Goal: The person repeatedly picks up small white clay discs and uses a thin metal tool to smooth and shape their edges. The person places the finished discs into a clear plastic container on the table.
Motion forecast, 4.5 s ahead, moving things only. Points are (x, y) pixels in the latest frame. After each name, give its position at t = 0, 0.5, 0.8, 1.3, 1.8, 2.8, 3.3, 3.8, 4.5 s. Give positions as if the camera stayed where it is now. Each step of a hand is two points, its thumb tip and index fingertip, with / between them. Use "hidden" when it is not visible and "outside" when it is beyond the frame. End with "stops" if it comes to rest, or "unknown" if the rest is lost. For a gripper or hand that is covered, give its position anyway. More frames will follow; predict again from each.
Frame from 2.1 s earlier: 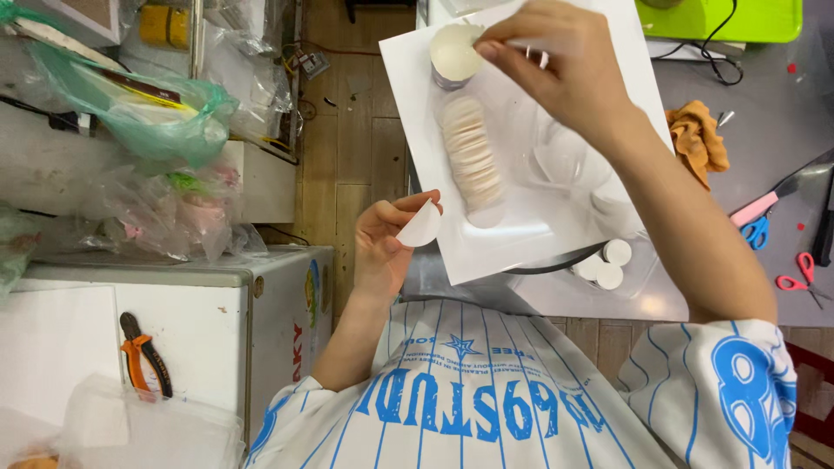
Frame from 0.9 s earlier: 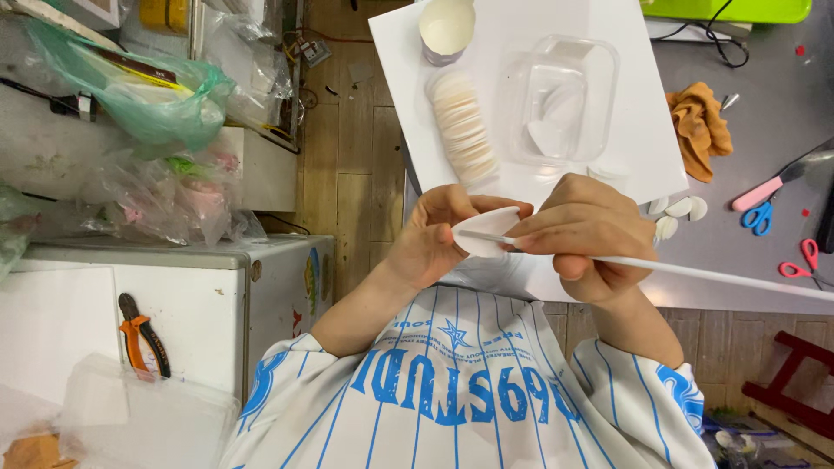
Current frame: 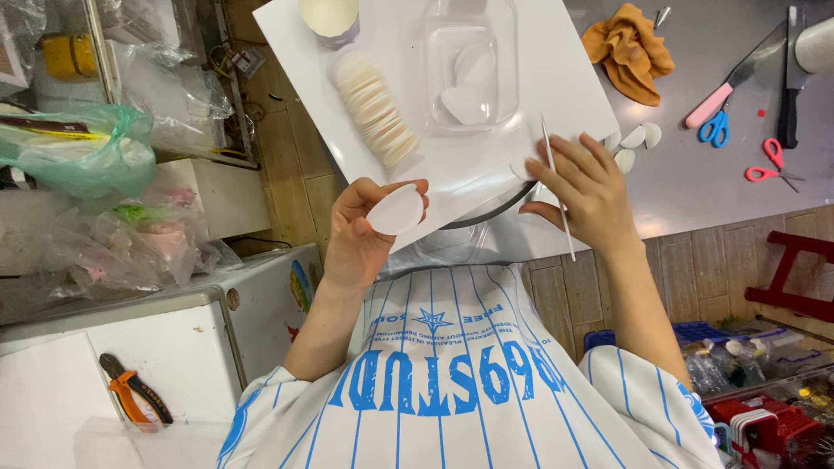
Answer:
thin white brush: (558, 186) (546, 237) (522, 238) (518, 228) (528, 226) (513, 233) (446, 118) outside (483, 203)
folded white layered disc: (395, 211) (467, 204) (475, 206) (479, 207) (480, 211) (455, 219) (372, 207) (337, 204) (368, 201)
folded white disc: (524, 169) (501, 216) (479, 212) (477, 206) (478, 211) hidden hidden hidden hidden
left hand: (363, 222)/(388, 203) (447, 207)/(459, 194) (458, 220)/(465, 197) (463, 226)/(468, 199) (465, 213)/(470, 200) (453, 221)/(447, 208) (360, 212)/(354, 198) (325, 200)/(319, 184) (351, 199)/(354, 180)
right hand: (530, 191)/(533, 161) (517, 215)/(521, 216) (495, 210)/(491, 215) (493, 207)/(490, 211) (487, 210)/(499, 214) (467, 227)/(462, 198) unknown

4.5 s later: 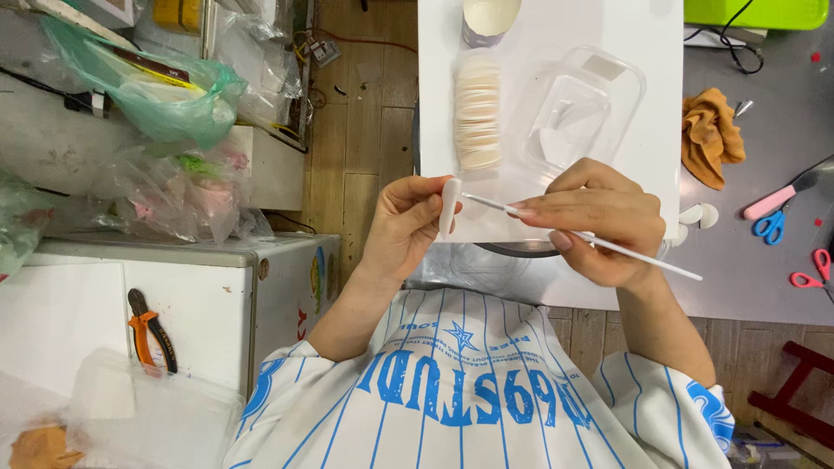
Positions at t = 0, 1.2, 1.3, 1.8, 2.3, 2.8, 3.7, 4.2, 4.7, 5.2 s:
thin white brush: (581, 236) (671, 303) (669, 300) (661, 286) (653, 279) (647, 279) (662, 244) (650, 237) (655, 237) (646, 248)
folded white layered disc: (450, 206) (620, 283) (619, 280) (610, 266) (602, 261) (597, 260) (590, 215) (587, 211) (601, 206) (583, 225)
folded white disc: hidden hidden hidden hidden hidden hidden (574, 165) (587, 202) (602, 203) (584, 222)
left hand: (434, 200)/(442, 183) (548, 160)/(537, 119) (539, 160)/(535, 121) (582, 114)/(582, 95) (573, 119)/(563, 117) (567, 99)/(570, 111) (588, 172)/(573, 174) (580, 205)/(565, 212) (590, 218)/(587, 205) (573, 221)/(571, 200)
right hand: (547, 232)/(529, 213) (631, 287)/(645, 284) (629, 285)/(643, 282) (619, 270)/(634, 270) (610, 267)/(628, 262) (606, 266)/(623, 260) (607, 223)/(627, 221) (595, 215)/(611, 209) (599, 215)/(620, 214) (590, 229)/(611, 231)

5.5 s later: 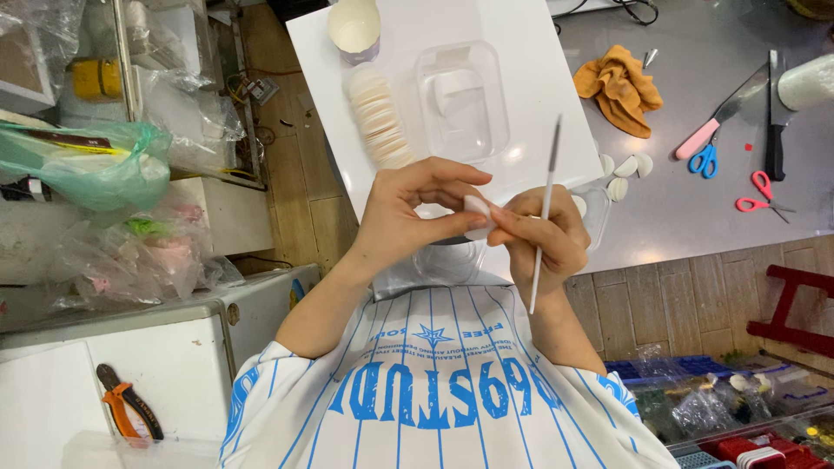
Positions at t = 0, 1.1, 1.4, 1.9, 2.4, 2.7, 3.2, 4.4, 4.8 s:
thin white brush: (545, 214) (530, 204) (523, 215) (547, 211) (529, 225) (530, 225) (530, 221) (516, 240) (517, 236)
folded white layered disc: (477, 214) (493, 230) (484, 236) (487, 208) (480, 246) (473, 234) (479, 231) (465, 217) (468, 225)
left hand: (476, 219)/(479, 182) (483, 242)/(486, 195) (479, 244)/(473, 216) (486, 231)/(497, 178) (475, 285)/(484, 218) (469, 269)/(475, 206) (476, 264)/(476, 203) (473, 241)/(449, 175) (478, 252)/(459, 182)
right hand: (478, 233)/(497, 211) (504, 216)/(511, 209) (497, 230)/(502, 222) (496, 216)/(514, 203) (501, 259)/(516, 235) (483, 251)/(512, 234) (489, 242)/(514, 228) (510, 259)/(500, 243) (509, 254)/(502, 245)

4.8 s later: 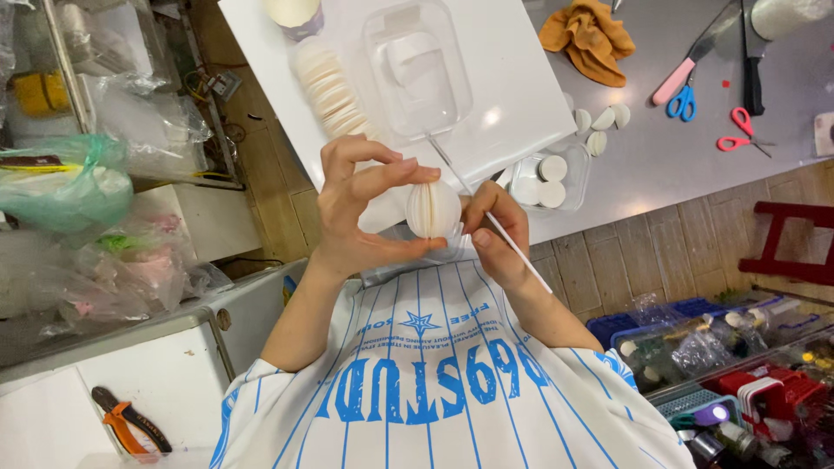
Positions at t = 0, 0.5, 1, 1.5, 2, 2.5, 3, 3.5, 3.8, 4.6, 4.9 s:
thin white brush: (487, 214) (517, 200) (644, 187) (671, 154) (632, 163) (462, 214) (495, 207) (511, 200) (530, 201) (510, 209) (510, 211)
folded white layered disc: (433, 210) (467, 214) (634, 164) (637, 139) stops
folded white layered disc: hidden hidden hidden hidden hidden (406, 212) (433, 203) (458, 182) (478, 182) (451, 205) (452, 206)
left hand: (446, 236)/(411, 166) (476, 246)/(463, 172) (365, 198)/(355, 183) (368, 192)/(352, 157) (353, 187)/(356, 170) (383, 210)/(379, 203) (403, 196)/(408, 190) (400, 122)/(390, 114) (405, 86)/(393, 78) (444, 202)/(432, 174) (448, 205)/(428, 176)
right hand: (480, 234)/(475, 225) (483, 209)/(504, 201) (664, 155)/(659, 168) (665, 136)/(657, 125) (615, 151)/(611, 136) (424, 224)/(426, 202) (455, 199)/(452, 186) (473, 183)/(470, 169) (493, 180)/(493, 171) (470, 198)/(466, 191) (471, 201)/(471, 193)

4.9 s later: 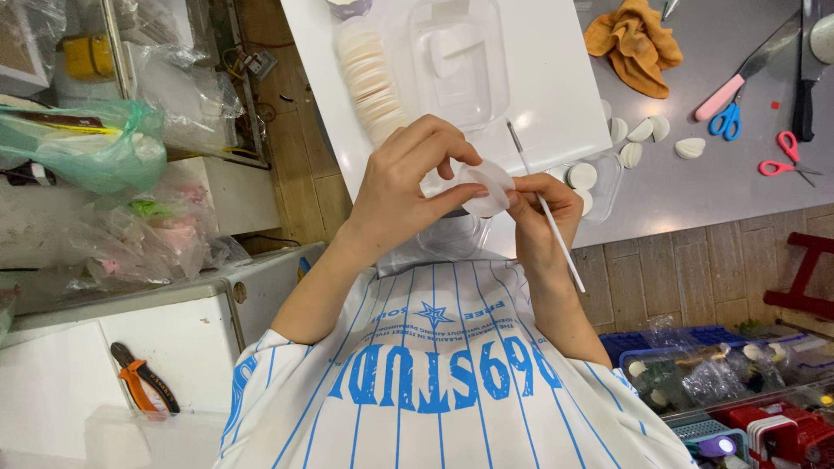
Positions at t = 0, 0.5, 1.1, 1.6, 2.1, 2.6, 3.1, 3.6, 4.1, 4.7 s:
thin white brush: (545, 207) (539, 202) (591, 192) (534, 191) (538, 193) (547, 189) (552, 183) (549, 186) (455, 190) outside
folded white layered disc: (485, 197) (482, 203) (536, 174) (475, 185) (488, 202) (487, 198) (494, 174) (460, 189) (386, 195) (336, 184)
folded white disc: (487, 176) (479, 185) (465, 169) (476, 174) (488, 199) (487, 196) hidden hidden hidden hidden
left hand: (487, 193)/(471, 161) (482, 196)/(461, 169) (457, 163)/(462, 151) (470, 175)/(476, 139) (461, 193)/(480, 172) (457, 204)/(472, 170) (474, 206)/(476, 166) (452, 220)/(436, 173) (375, 216)/(382, 187) (318, 203)/(323, 186)
right hand: (506, 193)/(506, 185) (499, 197)/(501, 188) (542, 174)/(547, 169) (492, 194)/(498, 182) (519, 194)/(509, 188) (506, 185)/(507, 174) (504, 172)/(511, 162) (485, 204)/(502, 181) (411, 204)/(399, 175) outside

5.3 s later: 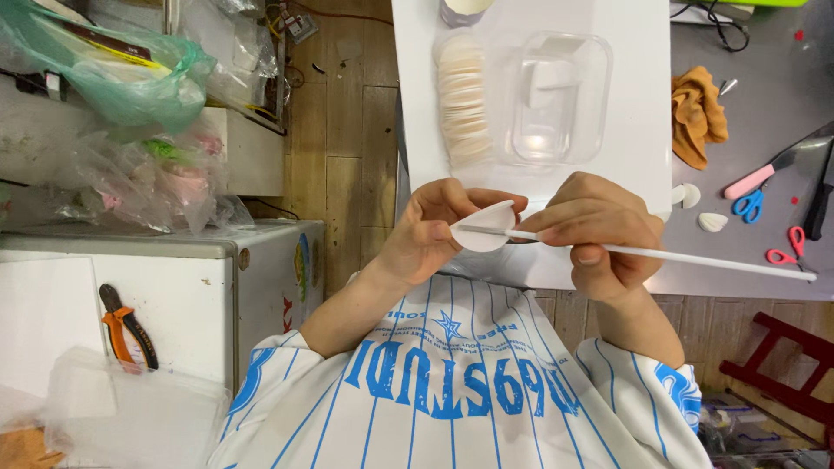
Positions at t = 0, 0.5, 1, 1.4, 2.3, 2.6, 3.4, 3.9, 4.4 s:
thin white brush: (636, 253) (702, 227) outside (604, 234) (677, 234) (606, 259) (670, 274) (669, 243) (660, 244)
folded white layered disc: (483, 228) (470, 212) (428, 199) (479, 205) (521, 227) (570, 285) (613, 250) (584, 222) (587, 223)
folded white disc: (550, 78) (550, 78) (550, 78) (550, 78) (550, 78) (550, 78) (587, 126) (602, 216) (595, 217)
left hand: (449, 229)/(466, 219) (449, 221)/(458, 191) (435, 223)/(421, 163) (461, 206)/(487, 165) (498, 244)/(522, 203) (553, 299)/(592, 264) (594, 108)/(584, 102) (583, 212)/(558, 215) (581, 218)/(561, 219)
right hand: (583, 254)/(557, 231) (594, 182)/(589, 180) outside (554, 218)/(554, 204) (659, 249)/(622, 220) (579, 276)/(580, 266) (622, 257)/(644, 265) (597, 227)/(636, 247) (591, 229)/(626, 249)

